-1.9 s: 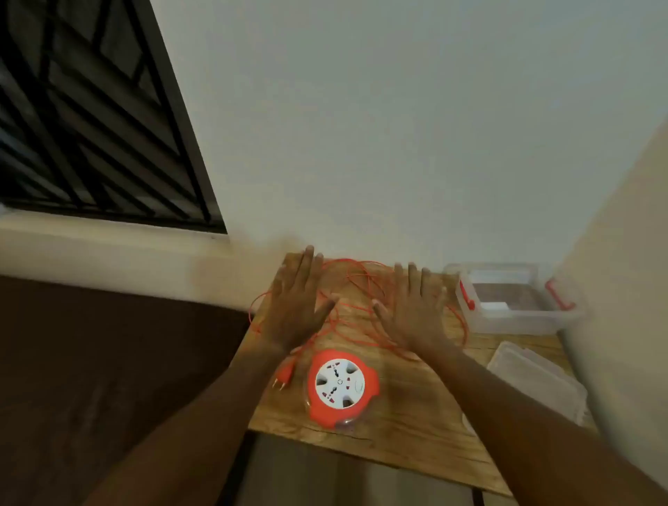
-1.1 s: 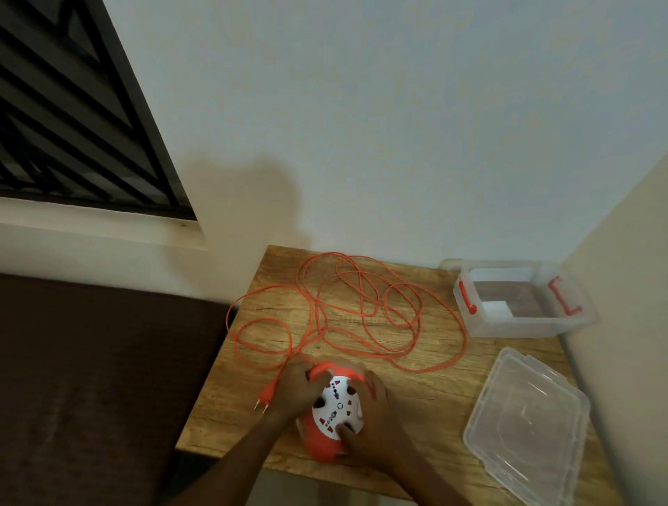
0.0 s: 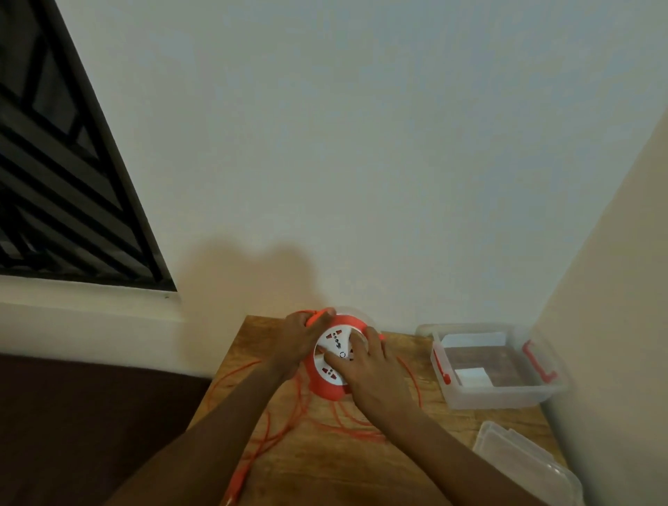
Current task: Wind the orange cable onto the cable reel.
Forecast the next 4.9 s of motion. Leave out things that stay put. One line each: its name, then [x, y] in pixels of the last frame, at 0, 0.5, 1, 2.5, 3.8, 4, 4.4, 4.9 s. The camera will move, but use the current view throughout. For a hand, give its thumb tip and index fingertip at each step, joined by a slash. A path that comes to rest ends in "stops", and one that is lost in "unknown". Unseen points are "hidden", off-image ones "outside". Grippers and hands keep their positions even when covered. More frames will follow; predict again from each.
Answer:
orange and white cable reel: [341, 355] [342, 353] [341, 352] [343, 340] [342, 325] [337, 321] [347, 305] [331, 308]
orange cable with plug: [300, 407] [301, 409] [298, 410] [311, 404] [312, 396] [309, 395] [315, 393] [316, 391]
left hand: [333, 311]/[334, 324] [338, 309]/[336, 327] [336, 306]/[338, 324] [350, 290]/[338, 312] [348, 274]/[346, 287] [342, 271]/[342, 284] [323, 263]/[334, 278] [308, 268]/[322, 282]
right hand: [341, 394]/[330, 350] [338, 384]/[325, 336] [347, 384]/[330, 336] [356, 360]/[342, 350] [349, 346]/[324, 330] [347, 343]/[317, 316] [332, 318]/[332, 275] [362, 344]/[345, 328]

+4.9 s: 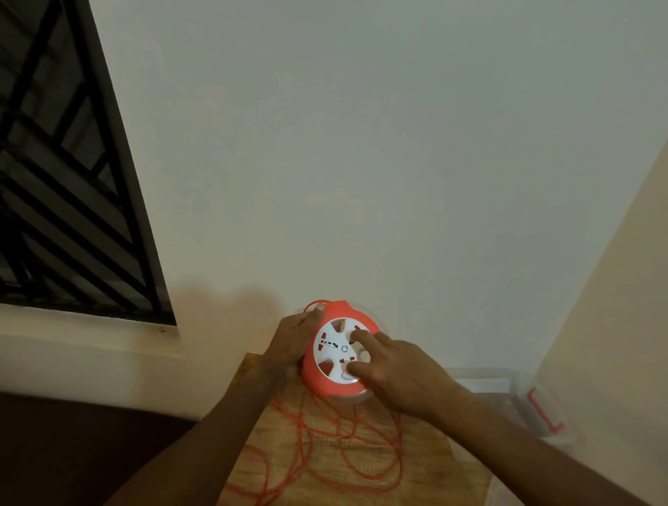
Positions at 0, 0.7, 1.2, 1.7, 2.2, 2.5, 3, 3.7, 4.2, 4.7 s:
orange and white cable reel: [342, 349] [350, 349] [349, 357] [345, 386] [343, 382] [341, 369] [341, 369] [345, 366] [348, 352] [348, 352]
orange cable with plug: [324, 438] [322, 442] [315, 446] [311, 463] [310, 465] [311, 461] [310, 462] [309, 458] [312, 455] [313, 454]
left hand: [320, 309]/[332, 322] [328, 309]/[338, 323] [322, 315]/[334, 330] [338, 337]/[345, 354] [335, 338]/[343, 349] [324, 327]/[332, 334] [327, 323]/[336, 334] [337, 319]/[345, 332] [332, 309]/[340, 329] [332, 306]/[344, 318]
right hand: [374, 389]/[357, 371] [348, 373]/[330, 327] [336, 376]/[350, 337] [366, 410]/[343, 414] [356, 397]/[319, 368] [331, 399]/[349, 337] [360, 391]/[348, 362] [352, 386]/[330, 354] [339, 353]/[357, 326] [361, 374]/[329, 344]

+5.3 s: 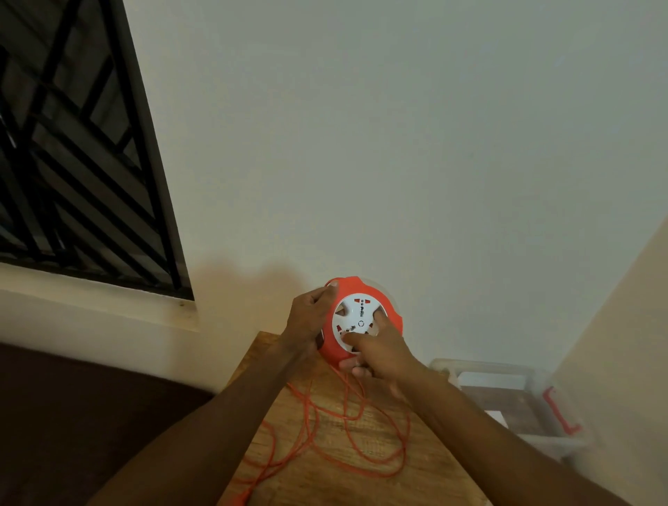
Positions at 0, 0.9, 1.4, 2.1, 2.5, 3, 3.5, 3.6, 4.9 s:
orange and white cable reel: [360, 321] [358, 350] [368, 335] [364, 335] [371, 331] [371, 341] [364, 343] [364, 343] [366, 330]
orange cable with plug: [318, 428] [319, 436] [317, 428] [314, 429] [309, 417] [312, 423] [307, 425] [307, 425] [308, 413]
left hand: [334, 284]/[347, 294] [354, 304]/[360, 320] [347, 296]/[357, 312] [354, 289]/[362, 304] [352, 292]/[363, 301] [357, 296]/[367, 309] [356, 297]/[365, 308] [357, 297]/[366, 308] [358, 283]/[367, 296]
right hand: [344, 335]/[375, 305] [370, 360]/[336, 333] [356, 365]/[379, 317] [376, 354]/[345, 327] [362, 346]/[382, 304] [398, 367]/[371, 351] [402, 373]/[378, 363] [399, 375]/[373, 363] [395, 361]/[368, 347]

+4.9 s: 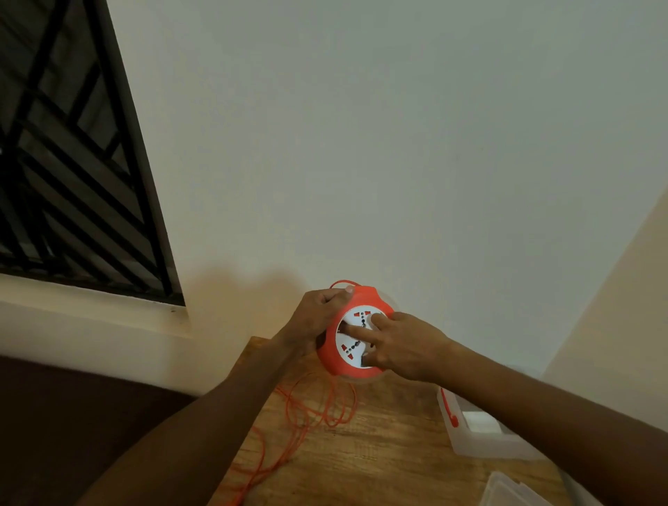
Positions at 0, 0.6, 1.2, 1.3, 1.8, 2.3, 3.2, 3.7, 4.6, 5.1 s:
orange and white cable reel: [357, 334] [361, 322] [352, 334] [355, 335] [353, 333] [349, 322] [351, 348] [354, 335] [350, 376] [319, 386]
orange cable with plug: [299, 419] [296, 420] [290, 425] [290, 426] [286, 431] [275, 427] [273, 432] [281, 430] [338, 294] [322, 307]
left hand: [348, 287]/[357, 300] [340, 284]/[352, 293] [341, 289]/[351, 301] [343, 290]/[353, 301] [340, 288]/[348, 296] [322, 285]/[332, 294] [341, 301]/[351, 316] [335, 292]/[344, 298] [342, 326]/[349, 339] [313, 336]/[322, 338]
right hand: [386, 365]/[359, 351] [353, 323]/[371, 296] [383, 363]/[342, 327] [375, 363]/[338, 322] [351, 363]/[337, 315] [350, 345]/[353, 313] [367, 376]/[334, 353] [351, 324]/[360, 308] [358, 266]/[355, 277] [404, 301]/[392, 288]

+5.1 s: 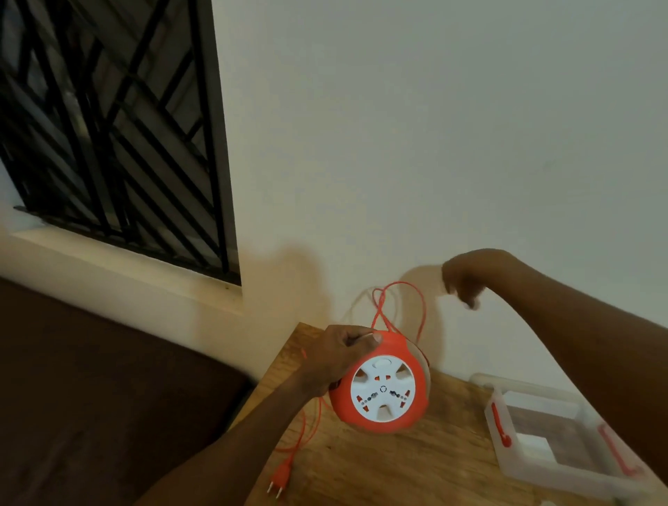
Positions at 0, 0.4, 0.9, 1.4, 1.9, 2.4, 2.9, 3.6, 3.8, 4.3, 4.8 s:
orange and white cable reel: [381, 383] [378, 407] [383, 445] [400, 442] [402, 379] [402, 356] [393, 357] [393, 322] [383, 328] [386, 349] [384, 372]
orange cable with plug: [388, 305] [397, 337] [372, 263] [331, 340] [326, 305] [331, 284] [356, 273] [333, 260] [333, 263] [358, 262] [377, 266]
left hand: [377, 333]/[387, 336] [393, 360]/[397, 358] [398, 392]/[404, 391] [393, 383]/[397, 393] [392, 329]/[398, 338] [394, 304]/[401, 320] [401, 302]/[403, 320] [371, 278]/[379, 286] [368, 283]/[378, 293] [387, 299]/[391, 315] [398, 319]/[398, 338]
right hand: [470, 309]/[455, 294] [394, 333]/[389, 317] [405, 174]/[401, 187] [381, 299]/[368, 279] [429, 402]/[391, 382] [431, 388]/[404, 378] [422, 387]/[387, 369] [385, 325]/[404, 295] [395, 363]/[385, 329] [399, 389]/[371, 372] [407, 397]/[370, 361]

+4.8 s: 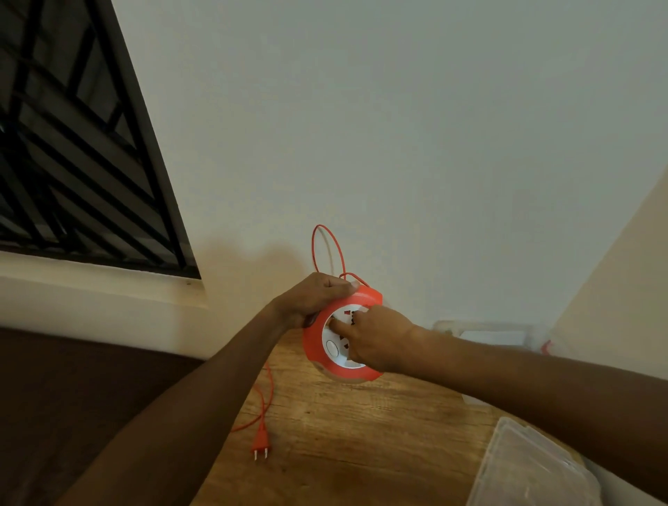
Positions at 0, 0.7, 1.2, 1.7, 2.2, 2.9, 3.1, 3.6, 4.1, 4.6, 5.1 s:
orange and white cable reel: [345, 333] [343, 327] [363, 316] [349, 328] [344, 354] [346, 361] [349, 352] [362, 334] [352, 342] [352, 353] [363, 371]
orange cable with plug: [326, 235] [337, 231] [312, 237] [276, 317] [264, 347] [264, 339] [265, 335] [266, 338] [263, 334] [263, 337] [273, 349]
left hand: [352, 282]/[356, 299] [356, 277]/[354, 297] [340, 280]/[350, 288] [318, 292]/[335, 301] [337, 306]/[344, 319] [347, 315]/[353, 330] [344, 306]/[351, 322] [344, 295]/[354, 302] [335, 301]/[345, 313] [341, 306]/[351, 318] [356, 320]/[363, 337]
right hand: [368, 351]/[330, 325] [363, 353]/[332, 327] [353, 332]/[351, 291] [336, 354]/[352, 306] [362, 388]/[333, 379] [371, 385]/[326, 360] [370, 379]/[330, 337] [349, 335]/[365, 303] [371, 372]/[361, 348] [386, 385]/[364, 373] [389, 401]/[354, 389]

